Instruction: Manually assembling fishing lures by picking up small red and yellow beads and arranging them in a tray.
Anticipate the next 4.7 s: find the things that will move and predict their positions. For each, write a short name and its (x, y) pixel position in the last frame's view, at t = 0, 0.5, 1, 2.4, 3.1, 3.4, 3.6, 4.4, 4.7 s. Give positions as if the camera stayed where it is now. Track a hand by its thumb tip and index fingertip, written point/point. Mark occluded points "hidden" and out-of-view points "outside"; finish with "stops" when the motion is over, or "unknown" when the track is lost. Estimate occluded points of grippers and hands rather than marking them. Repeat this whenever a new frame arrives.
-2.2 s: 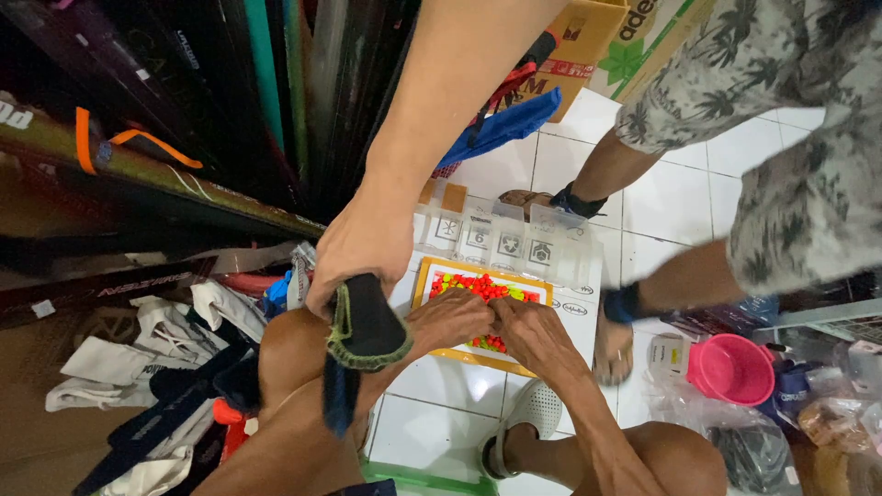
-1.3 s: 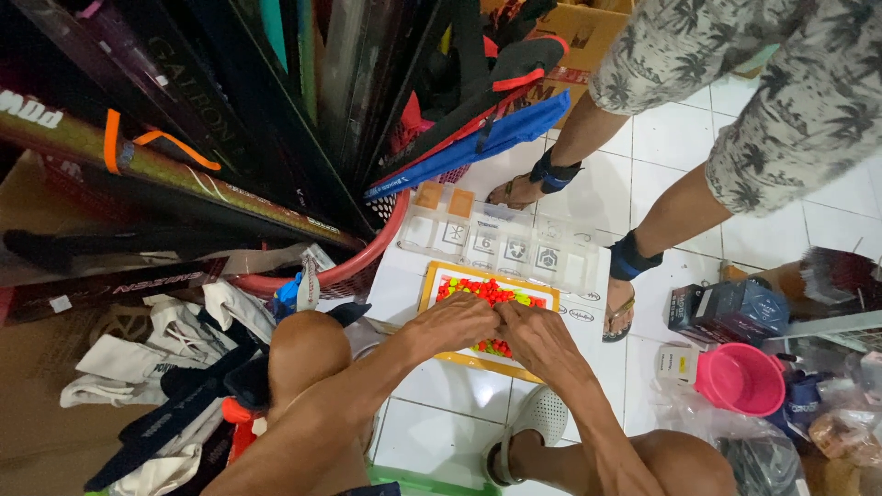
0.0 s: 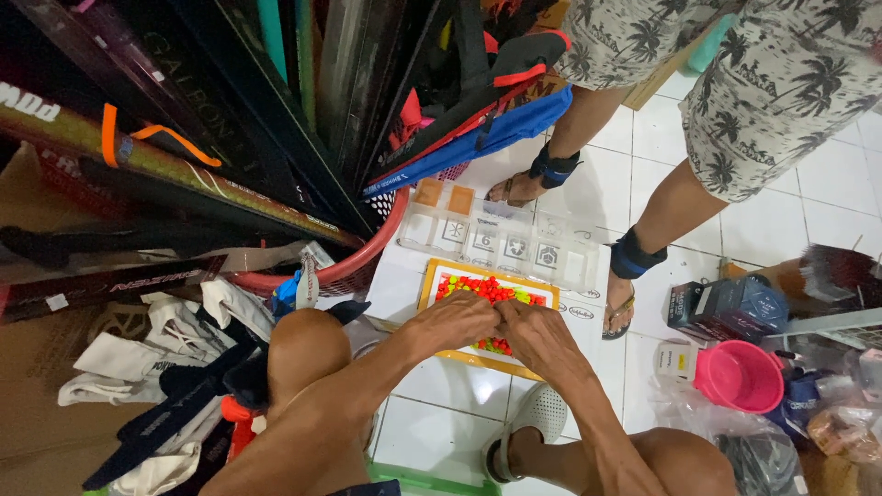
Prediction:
left hand: (487, 326)/(474, 339) (487, 326)/(476, 339) (488, 326)/(474, 339) (484, 305)/(478, 316) (461, 314)/(456, 317) (459, 316)/(456, 321) (460, 320)/(456, 323) (461, 323)/(457, 328) (467, 324)/(464, 326)
right hand: (507, 325)/(506, 322) (509, 326)/(506, 322) (509, 325)/(506, 323) (521, 313)/(519, 302) (505, 321)/(501, 311) (500, 321)/(497, 314) (503, 319)/(496, 316) (523, 296)/(510, 288) (588, 268)/(579, 261)

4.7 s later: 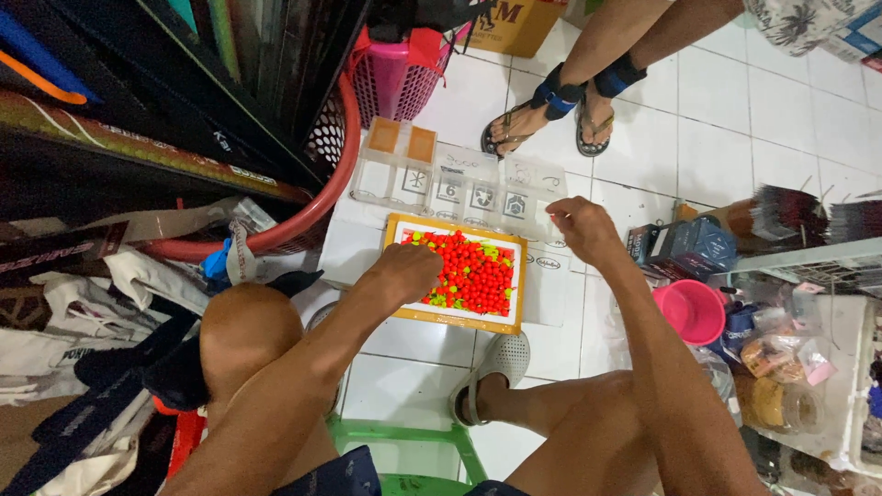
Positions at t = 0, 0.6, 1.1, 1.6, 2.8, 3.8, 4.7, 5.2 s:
small red lure bead: (554, 218) (530, 210) (518, 215) (505, 221) stops
left hand: (433, 284)/(429, 287) (432, 282)/(431, 285) (429, 280)/(424, 286) (418, 275)/(425, 279) (420, 275)/(425, 281) (430, 258)/(427, 273) (425, 242)/(423, 256) (427, 244)/(427, 255)
right hand: (559, 219)/(549, 211) (536, 216)/(529, 207) (522, 246)/(511, 243) (488, 268)/(484, 260) (521, 224)/(516, 215) (524, 240)/(515, 235) (475, 252)/(447, 237) (470, 249)/(455, 247)

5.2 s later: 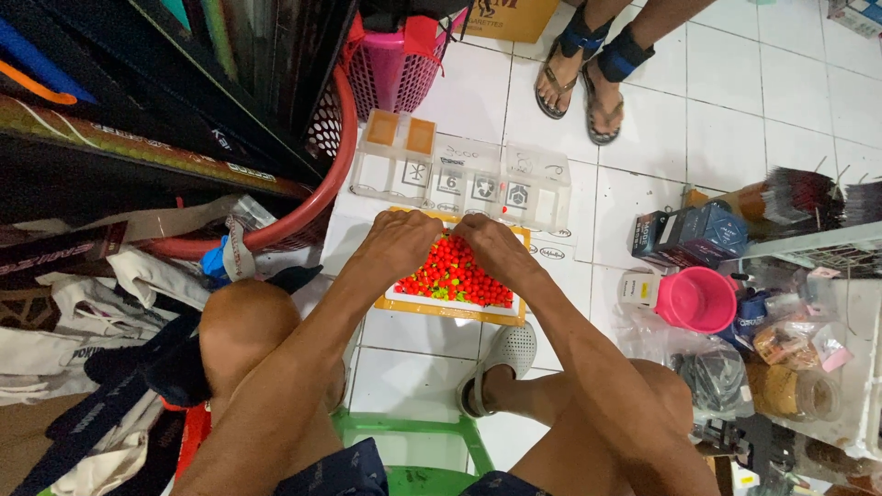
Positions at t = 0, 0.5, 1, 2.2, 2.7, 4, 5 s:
small red lure bead: hidden hidden (453, 218) (523, 189) (530, 189) (534, 170) hidden
left hand: (427, 235)/(427, 247) (432, 219)/(439, 227) (457, 223)/(467, 204) (440, 204)/(457, 219) (447, 206)/(461, 211) (448, 216)/(459, 199) (444, 213)/(445, 173)
right hand: (470, 240)/(456, 238) (461, 236)/(455, 226) (459, 220)/(456, 208) (533, 190)/(523, 177) (537, 198)/(530, 187) (541, 169)/(538, 172) (517, 186)/(507, 177)

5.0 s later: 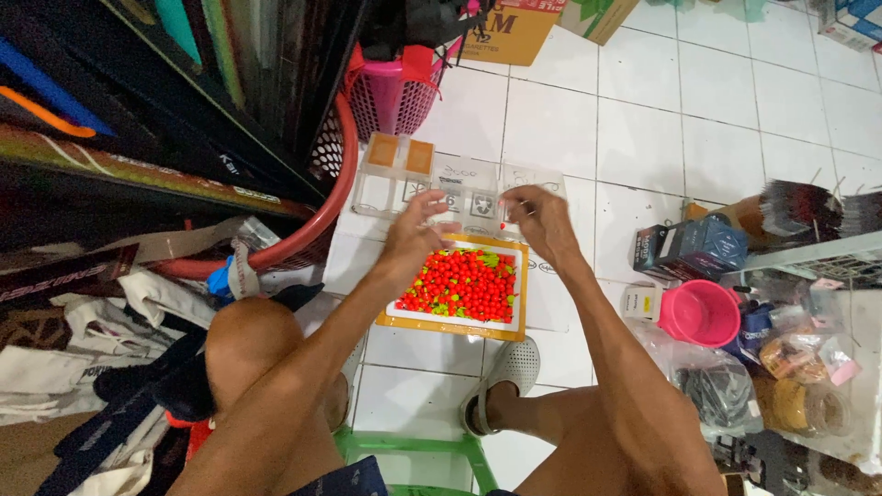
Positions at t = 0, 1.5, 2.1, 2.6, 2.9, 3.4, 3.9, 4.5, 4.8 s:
left hand: (441, 232)/(441, 193) (427, 274)/(429, 284) (422, 290)/(420, 299) (421, 290)/(417, 296) (426, 273)/(425, 284) (436, 259)/(446, 253) (435, 259)/(447, 254) (429, 258)/(444, 254) (428, 258)/(441, 256)
right hand: (512, 205)/(503, 196) (506, 207)/(501, 203) (511, 278)/(504, 274) (491, 289)/(480, 273) (490, 278)/(482, 270) (480, 271)/(473, 264) (484, 270)/(475, 264) (485, 259)/(466, 246) (480, 265)/(467, 257)

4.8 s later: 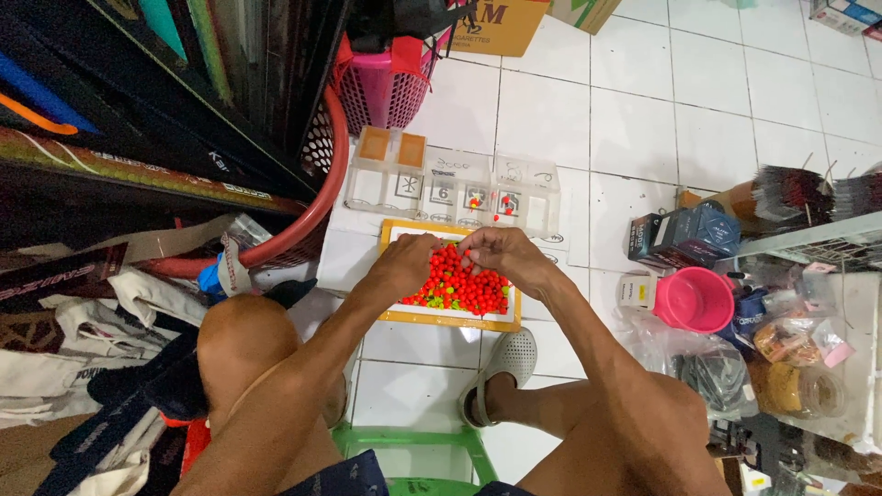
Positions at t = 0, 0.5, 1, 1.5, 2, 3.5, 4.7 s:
small red lure bead: (466, 254) (532, 212) stops
left hand: (421, 250)/(434, 248) (439, 283)/(445, 288) (442, 345)/(437, 350) (437, 355)/(432, 361) (423, 356)/(424, 359) (430, 327)/(432, 331) (386, 186)/(395, 191)
right hand: (473, 255)/(461, 248) (529, 213)/(527, 209) (546, 209)/(540, 204) (550, 212)/(542, 203) (483, 249)/(474, 241) (495, 234)/(489, 228) (483, 246)/(473, 239)

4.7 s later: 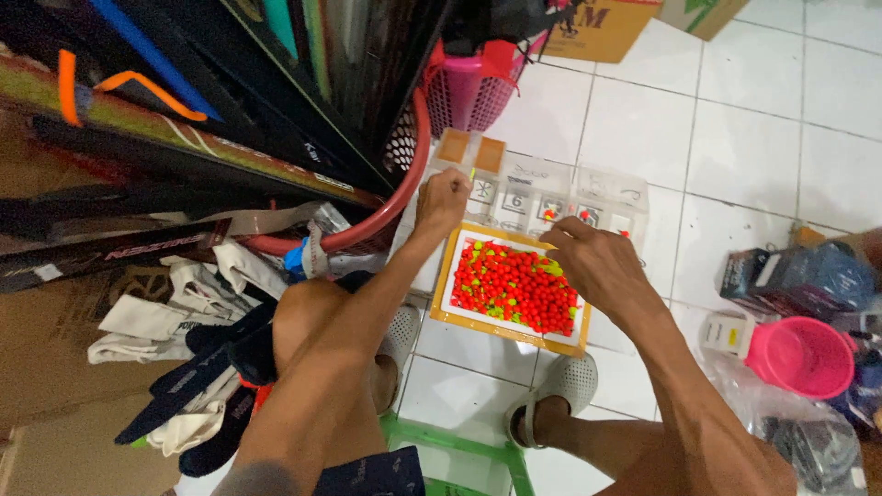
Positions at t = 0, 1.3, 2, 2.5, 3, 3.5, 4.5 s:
left hand: (464, 183)/(472, 189) (448, 183)/(447, 180) (454, 179)/(458, 176) (519, 238)/(526, 242) (464, 231)/(472, 237) stops
right hand: (557, 256)/(547, 248) (583, 265)/(567, 254) (573, 264)/(560, 254) (578, 267)/(566, 263) (558, 267)/(548, 263) (534, 275)/(524, 264) (529, 277)/(520, 269)

